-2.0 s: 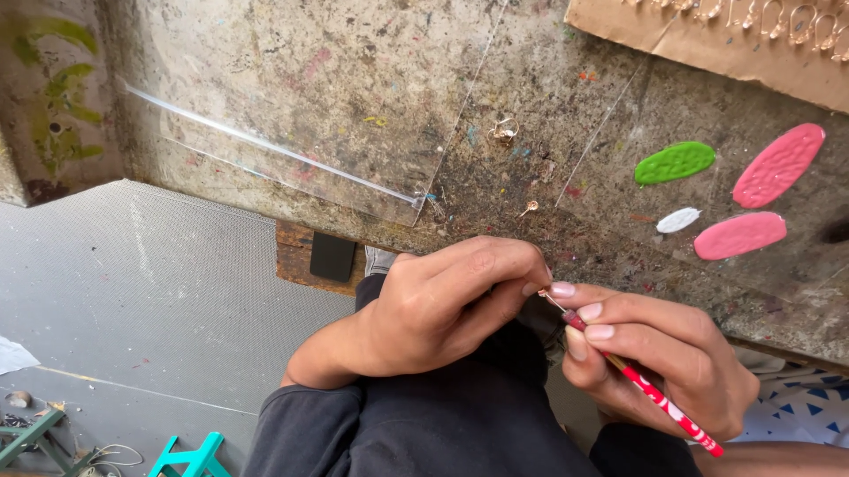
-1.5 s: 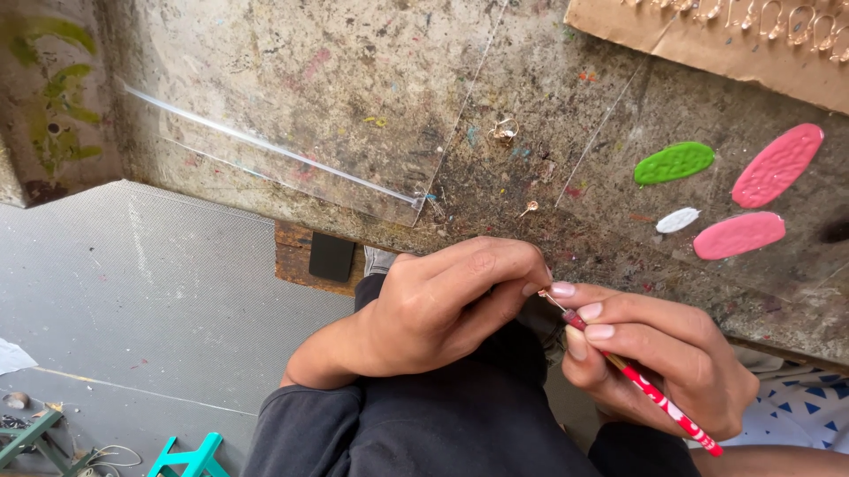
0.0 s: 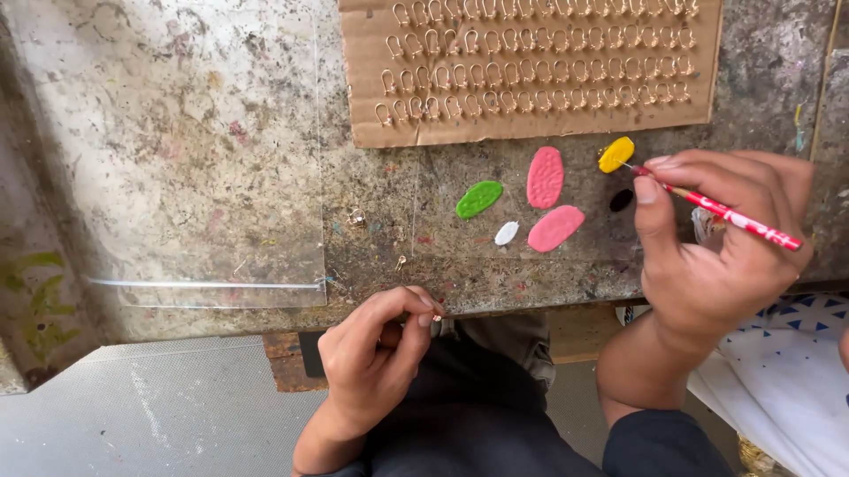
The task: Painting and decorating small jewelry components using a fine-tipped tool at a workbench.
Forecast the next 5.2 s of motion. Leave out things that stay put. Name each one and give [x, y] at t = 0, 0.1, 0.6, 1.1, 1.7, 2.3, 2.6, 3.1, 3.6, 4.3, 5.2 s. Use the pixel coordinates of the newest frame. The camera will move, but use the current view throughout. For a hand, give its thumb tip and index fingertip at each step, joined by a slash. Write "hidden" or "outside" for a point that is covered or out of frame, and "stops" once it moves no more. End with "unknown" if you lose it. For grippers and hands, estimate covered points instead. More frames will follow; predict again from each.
red and white fine-tipped tool: [714, 207] [722, 210] [531, 352] [518, 349] [518, 349] [518, 350] [517, 351] [553, 366] [753, 314] [705, 341] [662, 329]
small gold earring: [436, 318] [438, 318] [437, 319] [434, 321] [433, 322] [432, 323] [431, 323] [437, 321] [443, 322] [433, 379] hidden
left hand: [422, 307]/[425, 311] [422, 308]/[425, 313] [424, 315]/[424, 310] [420, 318]/[420, 311] [416, 319]/[419, 311] [416, 320]/[416, 311] [415, 320]/[417, 311] [419, 318]/[421, 315] [427, 313]/[430, 315] [415, 366]/[415, 371] outside
right hand: [645, 168]/[661, 174] [653, 171]/[668, 177] [465, 327]/[478, 336] [456, 323]/[469, 331] [457, 319]/[470, 329] [457, 322]/[472, 327] [457, 322]/[472, 327] [497, 351]/[510, 342] [731, 260]/[745, 283] [705, 309]/[718, 325] [637, 302]/[663, 314]

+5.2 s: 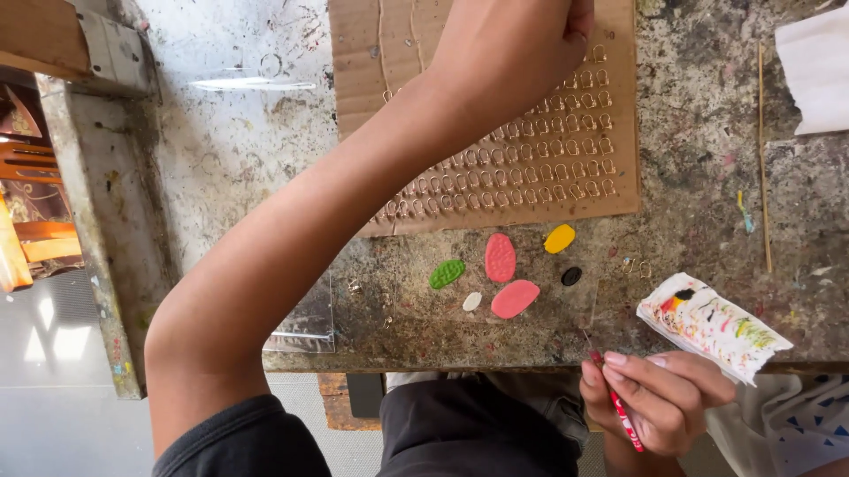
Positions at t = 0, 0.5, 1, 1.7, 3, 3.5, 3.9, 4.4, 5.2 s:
red and white fine-tipped tool: [614, 396] [612, 397] [609, 395] [608, 400] [670, 400] [638, 401] [580, 356] [560, 333] [559, 333]
small gold earring: [389, 321] [389, 321] [389, 321] [390, 322] [440, 380] [440, 375] [435, 369] stops
right hand: [591, 369]/[617, 381] [591, 372]/[616, 380] [591, 365]/[619, 377] [593, 371]/[618, 375] [670, 364]/[675, 398] [621, 361]/[637, 372] [547, 322]/[564, 336] [531, 296]/[540, 312] [531, 300]/[547, 311]

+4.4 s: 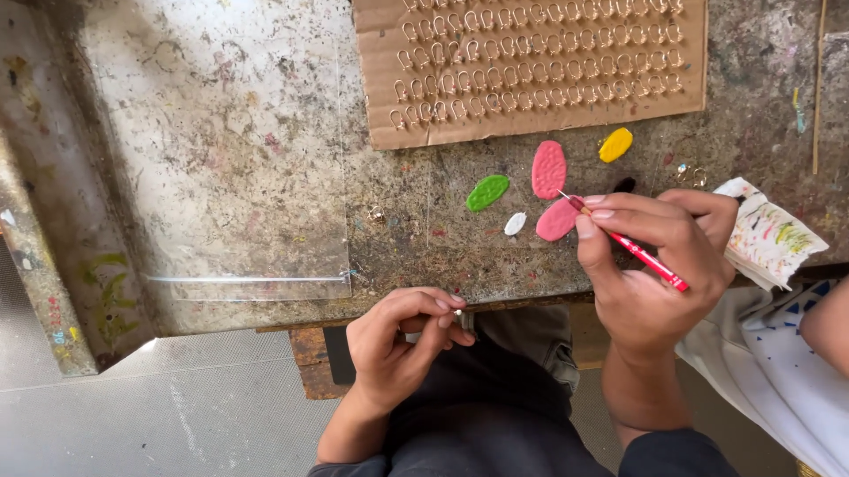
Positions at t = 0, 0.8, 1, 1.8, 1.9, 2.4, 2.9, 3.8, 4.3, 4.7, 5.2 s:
red and white fine-tipped tool: [625, 242] [625, 243] [647, 261] [524, 334] stops
left hand: [443, 309]/[441, 316] [447, 314]/[443, 309] [439, 306]/[441, 311] [429, 308]/[431, 310] stops
right hand: [588, 206]/[600, 222] [589, 210]/[608, 221] [600, 227]/[621, 238] [469, 318]/[479, 322] [469, 317]/[479, 320] [471, 321]/[480, 320] stops

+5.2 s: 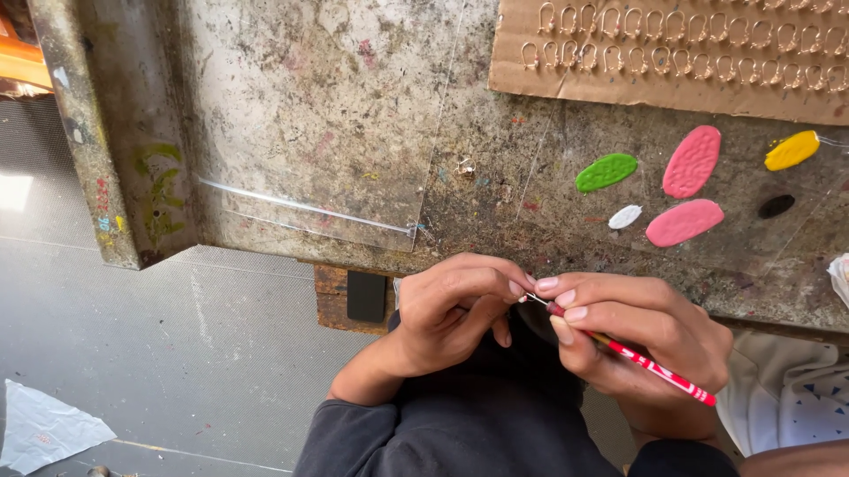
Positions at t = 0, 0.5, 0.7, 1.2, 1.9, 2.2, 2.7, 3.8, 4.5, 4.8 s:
red and white fine-tipped tool: [622, 348] [599, 343] [610, 359] [621, 385] [838, 371] [842, 397] outside outside [707, 354] [646, 352]
small gold earring: [523, 298] [533, 318] [549, 342] [554, 369] [541, 310] [544, 313] [544, 302] [546, 294] [540, 290] [538, 294]
left hand: [503, 287]/[512, 293] [519, 314]/[518, 316] [531, 336]/[531, 332] [546, 355]/[540, 336] [528, 297]/[525, 302] [532, 300]/[528, 305] [530, 290]/[530, 296] [536, 282]/[537, 288] [524, 280]/[527, 276] [522, 284]/[527, 286]
right hand: [560, 319]/[575, 318] [552, 302]/[545, 301] [568, 310]/[555, 323] [584, 365]/[566, 352] outside/[836, 357] [848, 359]/outside outside outside [645, 325]/[647, 324] [576, 306]/[594, 322]

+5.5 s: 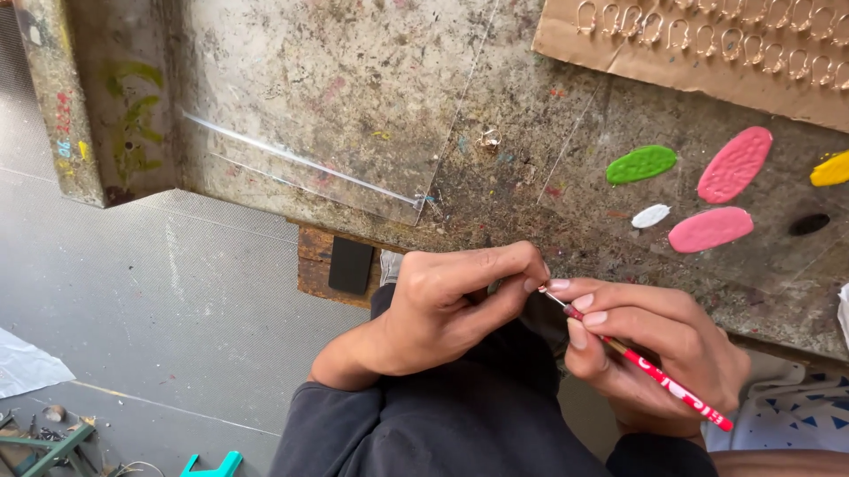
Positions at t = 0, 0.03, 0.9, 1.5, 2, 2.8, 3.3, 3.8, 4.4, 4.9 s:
red and white fine-tipped tool: [639, 360] [640, 361] [636, 361] outside outside [661, 371] [631, 370] stops
left hand: [528, 280]/[536, 276] [529, 280]/[537, 275] [528, 279]/[536, 279] [526, 278]/[532, 285] [531, 289]/[525, 295] [527, 273]/[531, 275] stops
right hand: [574, 314]/[590, 321] [575, 314]/[592, 322] [571, 320]/[591, 321] outside outside [584, 324]/[606, 329] [564, 332]/[584, 329] [560, 327]/[576, 326] stops

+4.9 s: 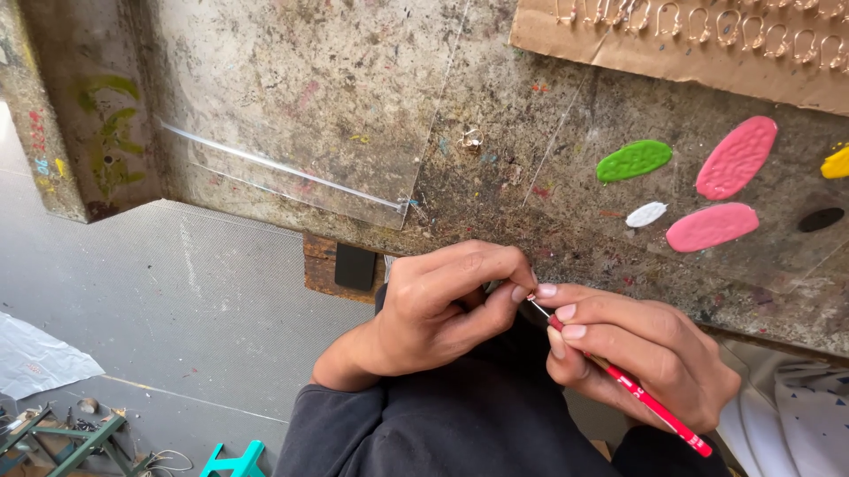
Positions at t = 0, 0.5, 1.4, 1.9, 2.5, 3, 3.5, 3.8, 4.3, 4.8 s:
right hand: [552, 334]/[572, 333] [563, 343]/[584, 332] [559, 341]/[581, 334] [561, 348]/[581, 335] [559, 348]/[582, 337] stops

